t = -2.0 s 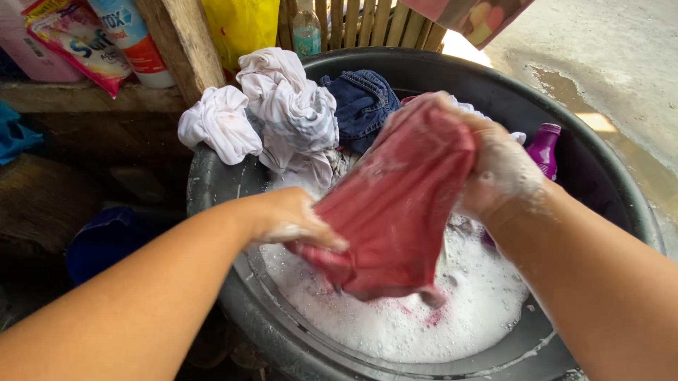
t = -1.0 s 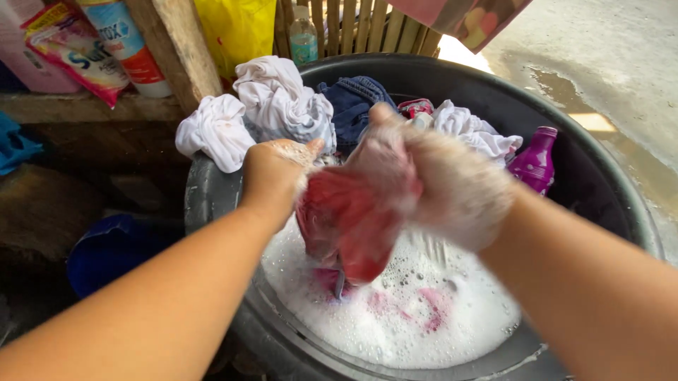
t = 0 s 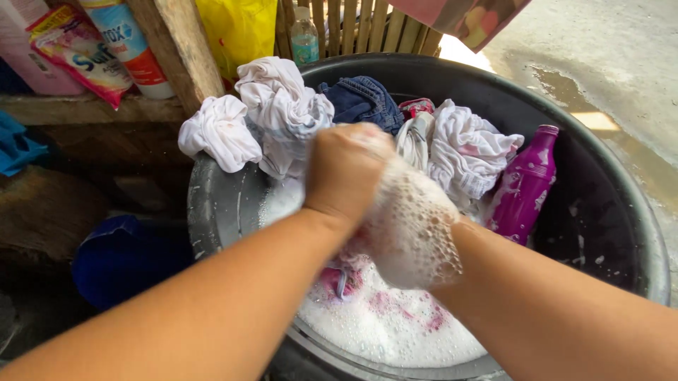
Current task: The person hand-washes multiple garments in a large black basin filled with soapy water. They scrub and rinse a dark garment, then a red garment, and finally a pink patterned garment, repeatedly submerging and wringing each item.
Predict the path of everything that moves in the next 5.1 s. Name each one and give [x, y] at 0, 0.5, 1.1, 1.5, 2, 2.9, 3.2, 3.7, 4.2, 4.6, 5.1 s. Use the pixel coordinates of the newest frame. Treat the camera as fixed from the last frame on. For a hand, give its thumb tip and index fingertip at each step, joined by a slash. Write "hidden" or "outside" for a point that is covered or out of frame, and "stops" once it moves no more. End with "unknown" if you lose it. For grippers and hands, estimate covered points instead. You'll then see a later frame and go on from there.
red garment: [358, 241] [370, 228] [341, 206] [320, 221] [335, 245] [359, 235] [365, 243] [374, 254] [382, 269] [369, 244] [353, 213]
left hand: [400, 148]/[402, 156] [348, 162]/[340, 163] [458, 189]/[457, 188] [431, 187]/[429, 191] [367, 159]/[367, 167] [494, 198]/[500, 202] [478, 201]/[482, 198] [371, 159]/[376, 192] [444, 128]/[445, 141] [440, 152]/[444, 155] [380, 70]/[405, 78]
right hand: [379, 167]/[343, 181] [367, 158]/[361, 169] [373, 166]/[362, 172] [349, 171]/[327, 180] [348, 164]/[317, 183] [373, 165]/[361, 178] [380, 160]/[359, 182] [373, 179]/[353, 187] [409, 152]/[391, 163] [390, 162]/[377, 173] [349, 159]/[342, 168]

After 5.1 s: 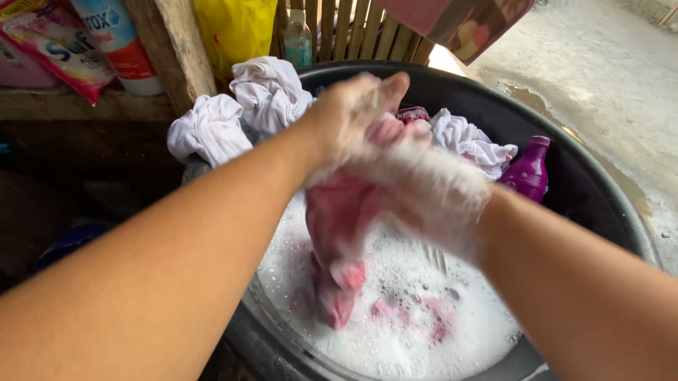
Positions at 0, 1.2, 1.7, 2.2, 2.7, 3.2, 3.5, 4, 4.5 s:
red garment: [344, 217] [348, 196] [345, 204] [359, 218] [329, 222] [388, 213] [361, 204] [388, 172] [323, 216]
left hand: [374, 67]/[399, 77] [318, 130]/[314, 148] [326, 138]/[334, 133] [367, 130]/[370, 149] [454, 172]/[447, 178] [431, 134]/[410, 157] [362, 157]/[370, 145] [338, 178]/[344, 182] [445, 158]/[446, 149]
right hand: [342, 158]/[334, 169] [382, 103]/[357, 118] [402, 146]/[385, 144] [351, 159]/[331, 168] [367, 163]/[367, 182] [408, 117]/[378, 124] [422, 125]/[366, 151] [443, 89]/[418, 95] [328, 193]/[323, 191]

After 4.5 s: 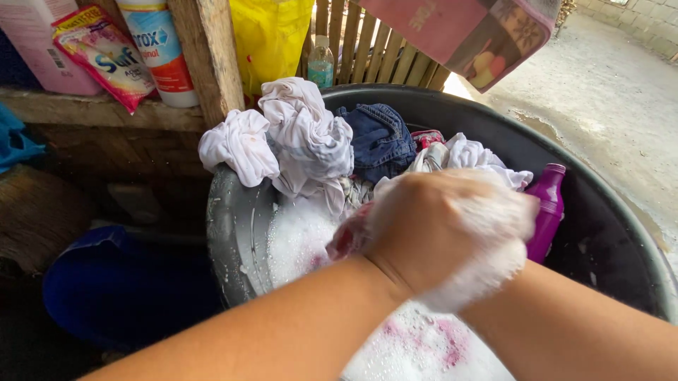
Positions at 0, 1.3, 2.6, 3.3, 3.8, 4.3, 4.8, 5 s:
red garment: [352, 231] [349, 221] [351, 213] [366, 299] [353, 266] [375, 222] [356, 230] [368, 234]
left hand: [467, 183]/[468, 175] [471, 176]/[480, 170] [443, 179]/[441, 172] [421, 165]/[425, 165] [387, 153]/[391, 171] [366, 142]/[382, 136] [447, 182]/[449, 180] [364, 141]/[360, 149]
right hand: [356, 210]/[349, 208] [356, 220]/[357, 202] [385, 175]/[409, 183] [387, 186]/[403, 202] [353, 191]/[360, 207] [412, 160]/[402, 158] [347, 227]/[341, 240] [384, 211]/[376, 223]

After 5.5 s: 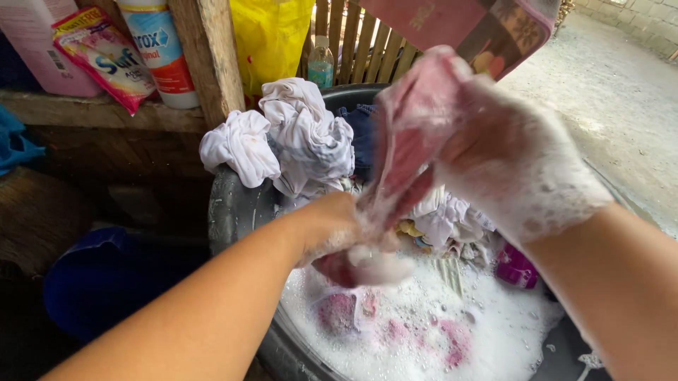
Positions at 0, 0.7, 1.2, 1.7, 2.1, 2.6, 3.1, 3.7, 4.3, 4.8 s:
red garment: [403, 159] [384, 156] [387, 205] [412, 304] [425, 215] [422, 240] [416, 217] [324, 272] outside hidden
left hand: [393, 251]/[385, 242] [412, 148]/[404, 143] [379, 192]/[372, 179] [376, 322]/[377, 316] [396, 245]/[394, 237] [405, 218]/[444, 251] [431, 200]/[424, 206] [301, 216]/[325, 221] outside outside
right hand: [433, 149]/[409, 156] [398, 177]/[376, 191] [412, 165]/[394, 179] [440, 322]/[450, 320] [446, 202]/[429, 203] [447, 239]/[431, 197] [418, 250]/[419, 230] [309, 200]/[298, 226] outside outside

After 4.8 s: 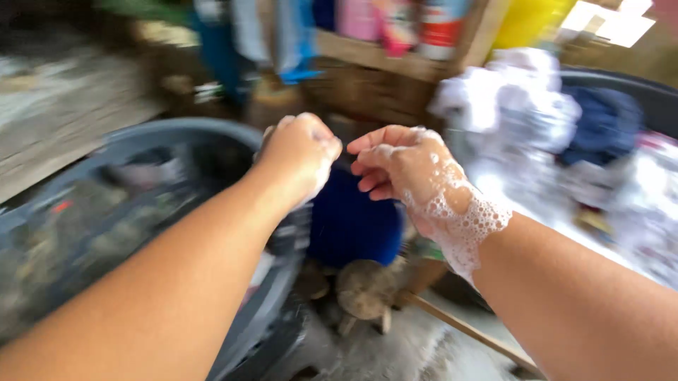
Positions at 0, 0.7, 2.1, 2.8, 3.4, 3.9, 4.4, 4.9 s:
pink cartoon-patterned garment: hidden [509, 295] [567, 238] [609, 212] [545, 211] [545, 227] [556, 215] [583, 235]
left hand: [334, 146]/[326, 149] [557, 260]/[560, 269] [648, 170]/[622, 175] [617, 138]/[629, 148] [669, 213]/[661, 217] [561, 185]/[549, 197] outside [641, 211]/[639, 220]
right hand: [366, 157]/[356, 154] [656, 247]/[639, 232] [586, 211]/[579, 217] [625, 219]/[618, 194] [577, 177]/[553, 190] [561, 272]/[561, 266] [642, 211]/[646, 206] [548, 203]/[566, 206]

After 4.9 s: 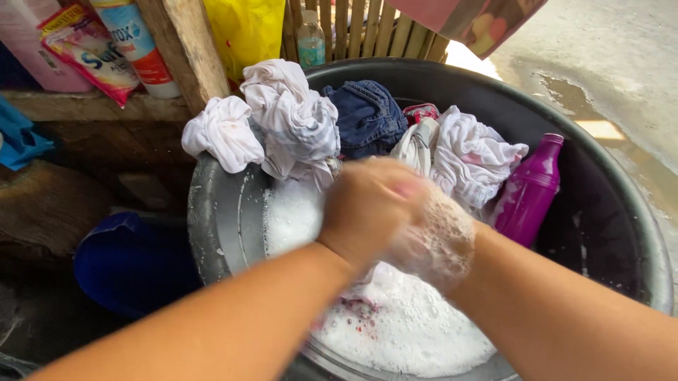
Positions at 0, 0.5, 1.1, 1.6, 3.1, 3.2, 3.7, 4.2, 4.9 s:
pink cartoon-patterned garment: [387, 228] [362, 184] [420, 191] [335, 223] [373, 209] [386, 212] [338, 226] [356, 214] [415, 181]
left hand: [406, 200]/[408, 209] [228, 94]/[293, 110] [443, 136]/[445, 155] [429, 197]/[430, 201] [344, 173]/[363, 160] [395, 156]/[409, 156] [446, 231]/[442, 234] [263, 147]/[284, 156] [432, 148]/[424, 139]
right hand: [360, 196]/[377, 194] [505, 138]/[462, 146] [408, 193]/[422, 195] [355, 219]/[363, 201] [469, 136]/[418, 170] [369, 172]/[397, 170] [356, 219]/[378, 187] [450, 181]/[436, 176] [423, 165]/[431, 165]

